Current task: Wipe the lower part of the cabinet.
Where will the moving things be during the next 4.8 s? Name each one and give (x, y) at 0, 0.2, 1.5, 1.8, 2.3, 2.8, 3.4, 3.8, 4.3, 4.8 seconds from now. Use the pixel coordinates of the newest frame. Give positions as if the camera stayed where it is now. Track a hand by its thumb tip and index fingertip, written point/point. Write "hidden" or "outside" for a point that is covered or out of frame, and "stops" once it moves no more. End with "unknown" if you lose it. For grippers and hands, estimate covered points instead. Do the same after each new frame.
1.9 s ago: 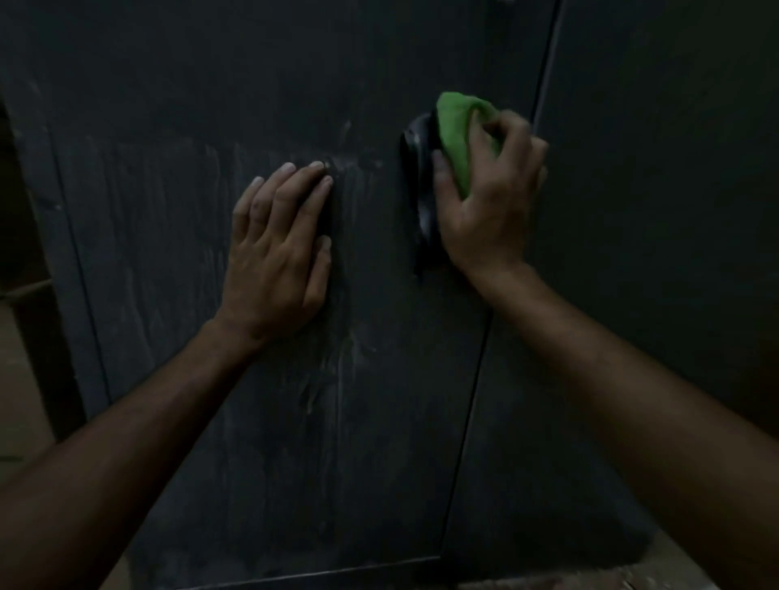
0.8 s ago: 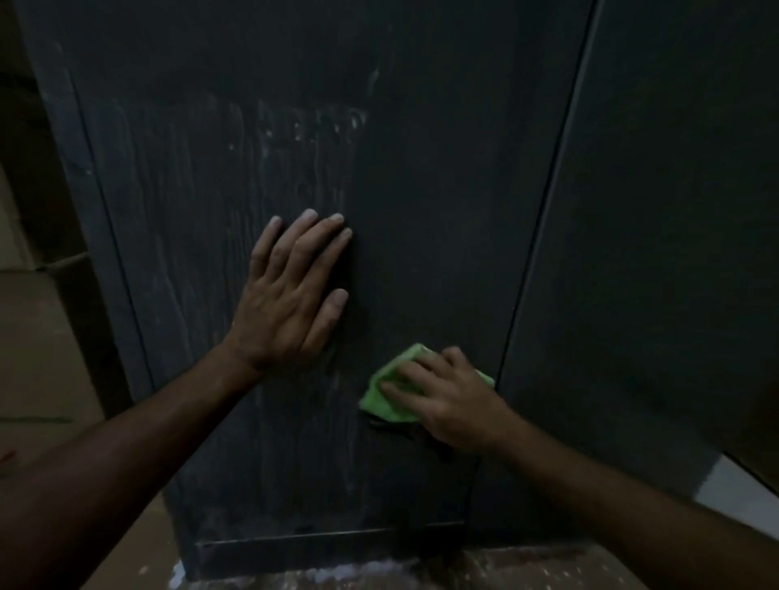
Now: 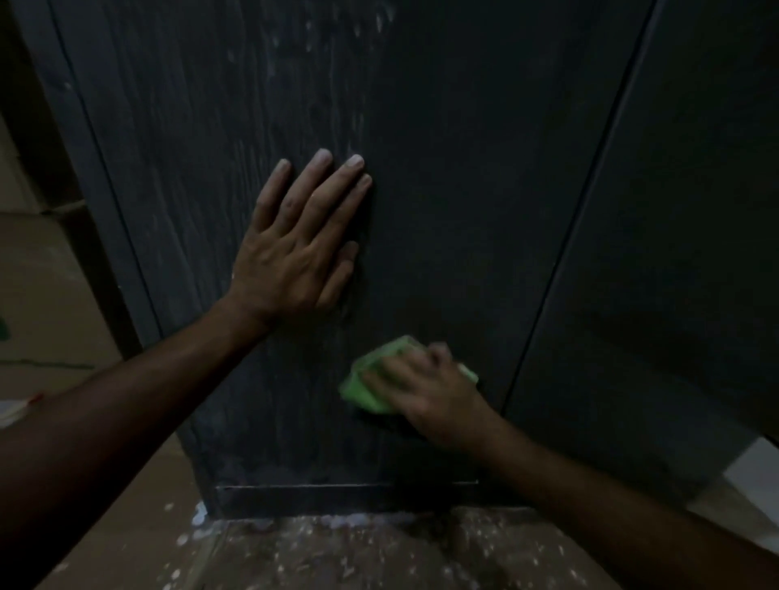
green and gray cleaning rag: (389, 377) (439, 366) (398, 468) (425, 498) (396, 512) (363, 464) (348, 492) (303, 486) (275, 497) (191, 503)
left hand: (347, 235)/(347, 168) (345, 234)/(344, 166) (344, 234)/(341, 167) (346, 234)/(343, 168) (339, 284)/(320, 246) (340, 487)/(349, 474) (350, 472)/(366, 473) (321, 466)/(313, 485) (285, 467)/(297, 478) (222, 477)/(233, 481)
right hand: (390, 390)/(369, 367) (449, 370)/(429, 341) (380, 521)/(381, 471) (431, 565)/(428, 506) (404, 489)/(418, 488) (376, 473)/(365, 458) (411, 429)/(407, 423) (406, 436)/(404, 427) (409, 440)/(411, 431) (414, 443)/(416, 434)

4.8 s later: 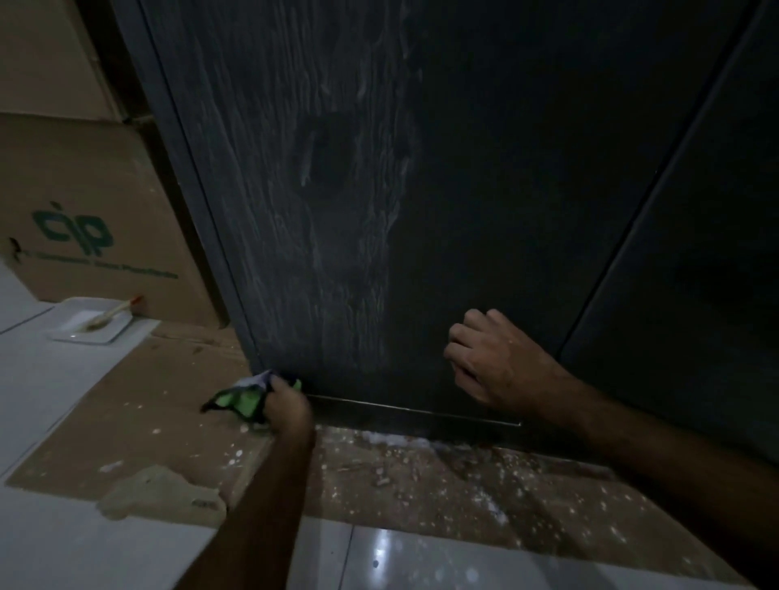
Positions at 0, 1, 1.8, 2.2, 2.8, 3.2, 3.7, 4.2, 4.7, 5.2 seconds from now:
green and gray cleaning rag: (251, 399) (280, 378) (290, 355) (314, 346) (323, 353) (339, 366) (334, 345) (327, 319) (312, 324) (288, 306)
left hand: (276, 381)/(286, 388) (302, 377)/(302, 387) (326, 365)/(328, 376) (330, 350)/(299, 339) (351, 369)/(315, 333) (349, 398)/(353, 351) (360, 361)/(336, 314) (354, 339)/(337, 289) (335, 346)/(321, 296) (312, 312)/(275, 271)
right hand: (454, 373)/(458, 366) (452, 379)/(458, 369) (456, 379)/(461, 369) (453, 379)/(461, 370) (455, 379)/(461, 368) (457, 378)/(462, 368) (455, 376)/(460, 366) (449, 359)/(435, 336) (437, 301)/(422, 258) (437, 301)/(421, 258)

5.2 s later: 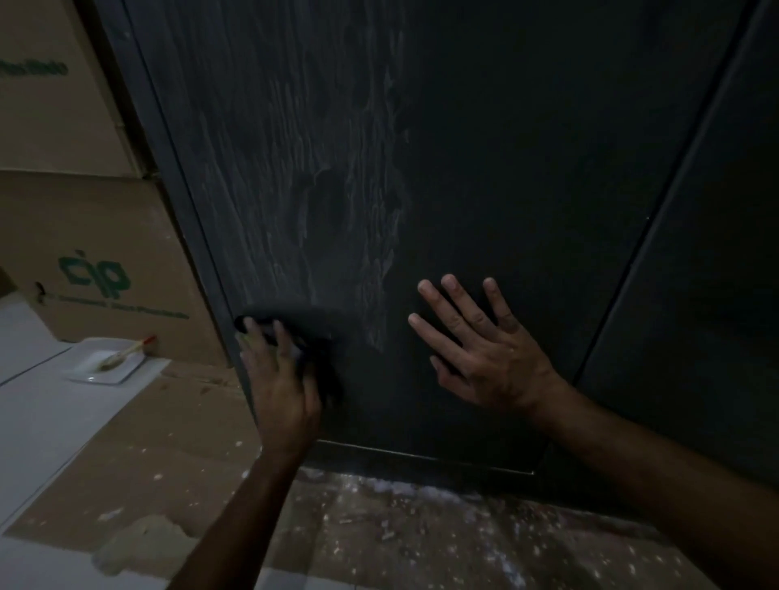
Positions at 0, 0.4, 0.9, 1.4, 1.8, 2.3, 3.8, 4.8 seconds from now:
green and gray cleaning rag: (287, 350) (317, 355) (240, 286) (349, 283) (387, 299) (343, 274) (260, 115) (314, 143)
left hand: (311, 356)/(275, 316) (336, 370)/(317, 322) (267, 285)/(211, 249) (374, 311)/(357, 255) (411, 325)/(413, 264) (363, 301)/(367, 244) (299, 142)/(290, 64) (326, 175)/(353, 106)
right hand: (437, 344)/(418, 302) (453, 333)/(432, 293) (443, 336)/(428, 294) (448, 335)/(430, 294) (459, 341)/(435, 303) (487, 243)/(486, 190) (470, 196)/(480, 124) (490, 173)/(507, 90)

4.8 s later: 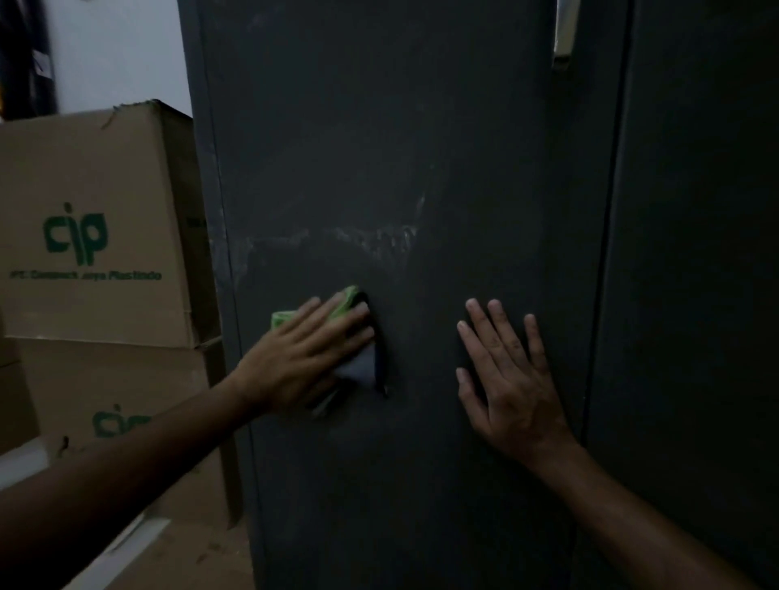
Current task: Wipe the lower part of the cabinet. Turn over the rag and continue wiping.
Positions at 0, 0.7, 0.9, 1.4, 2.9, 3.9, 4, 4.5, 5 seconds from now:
green and gray cleaning rag: (341, 347) (391, 325) (382, 236) (426, 161) (279, 268) (408, 324) (406, 332) (411, 380) (403, 436)
left hand: (348, 367)/(369, 324) (401, 349)/(418, 296) (400, 253)/(394, 196) (454, 171)/(442, 107) (303, 272)/(281, 223) (400, 297)/(417, 278) (401, 290)/(419, 291) (369, 318)/(403, 342) (399, 412)/(394, 408)
right hand: (465, 366)/(468, 317) (472, 362)/(470, 315) (489, 348)/(486, 305) (515, 319)/(522, 274) (499, 325)/(512, 277) (433, 337)/(435, 312) (420, 343)/(426, 314) (467, 349)/(453, 347) (430, 382)/(415, 397)

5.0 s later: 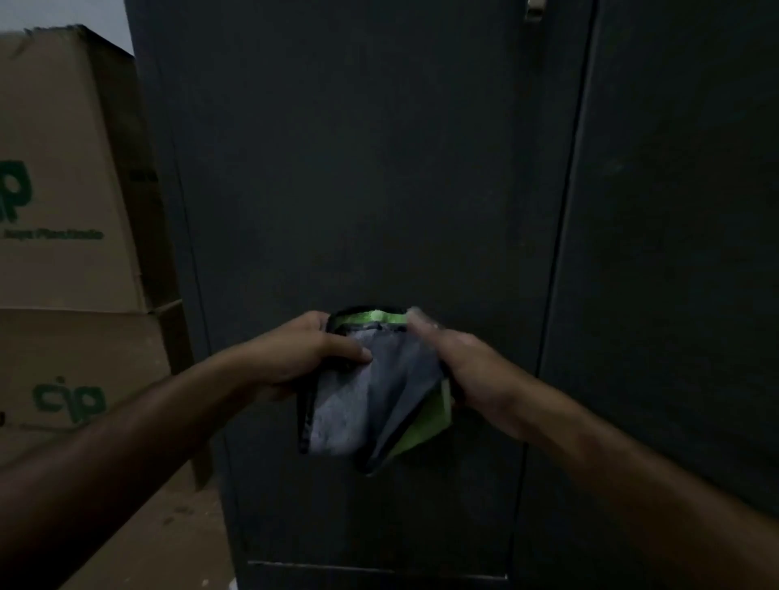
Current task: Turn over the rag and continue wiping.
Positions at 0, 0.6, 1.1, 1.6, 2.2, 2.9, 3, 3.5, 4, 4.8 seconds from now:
green and gray cleaning rag: (375, 387) (372, 396) (349, 463) (365, 464) (400, 470) (382, 525) (383, 508) (393, 309) (370, 169) (302, 271)
left hand: (370, 364)/(365, 362) (343, 346)/(358, 341) (383, 381)/(391, 349) (355, 408)/(386, 342) (364, 417)/(383, 450) (353, 498)/(343, 502) (363, 472)/(360, 475) (354, 285)/(345, 239) (424, 177)/(380, 124) (345, 311)/(339, 252)
right hand: (401, 334)/(386, 350) (442, 447)/(397, 400) (384, 411)/(380, 349) (389, 414)/(385, 401) (423, 397)/(412, 402) (407, 496)/(414, 496) (411, 477)/(411, 478) (434, 290)/(445, 291) (521, 218)/(526, 211) (545, 243)/(557, 208)

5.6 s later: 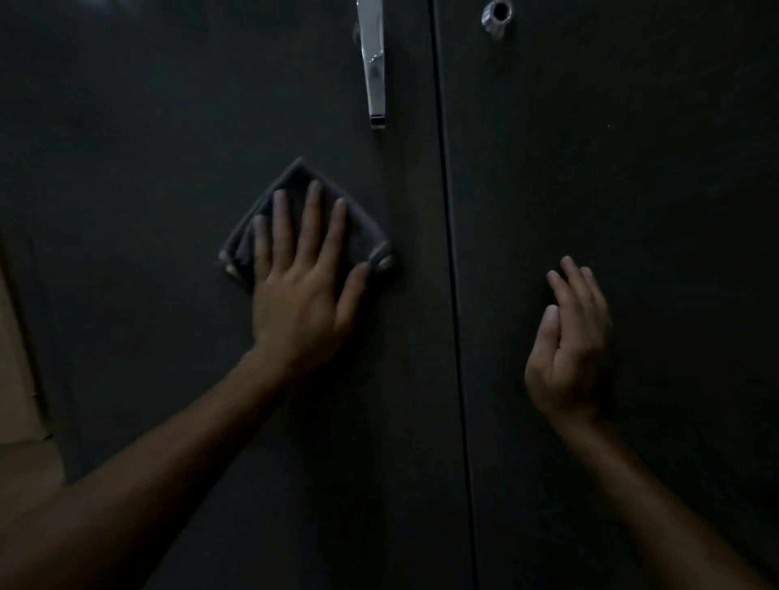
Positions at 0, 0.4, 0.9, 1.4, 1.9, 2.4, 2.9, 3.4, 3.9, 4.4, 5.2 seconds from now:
green and gray cleaning rag: (304, 234) (430, 278) (498, 351) (609, 383) (705, 350) (597, 258) (591, 189) (666, 33) outside outside outside
left hand: (368, 262)/(340, 197) (468, 319)/(475, 258) (519, 404)/(547, 356) (609, 432)/(648, 390) (710, 401)/(739, 360) (612, 305)/(642, 257) (627, 238)/(641, 184) (676, 64)/(719, 28) outside outside outside
right hand: (556, 309)/(555, 275) (685, 320)/(684, 287) (745, 369)/(758, 346) outside outside outside (765, 203)/(771, 183) outside outside outside outside

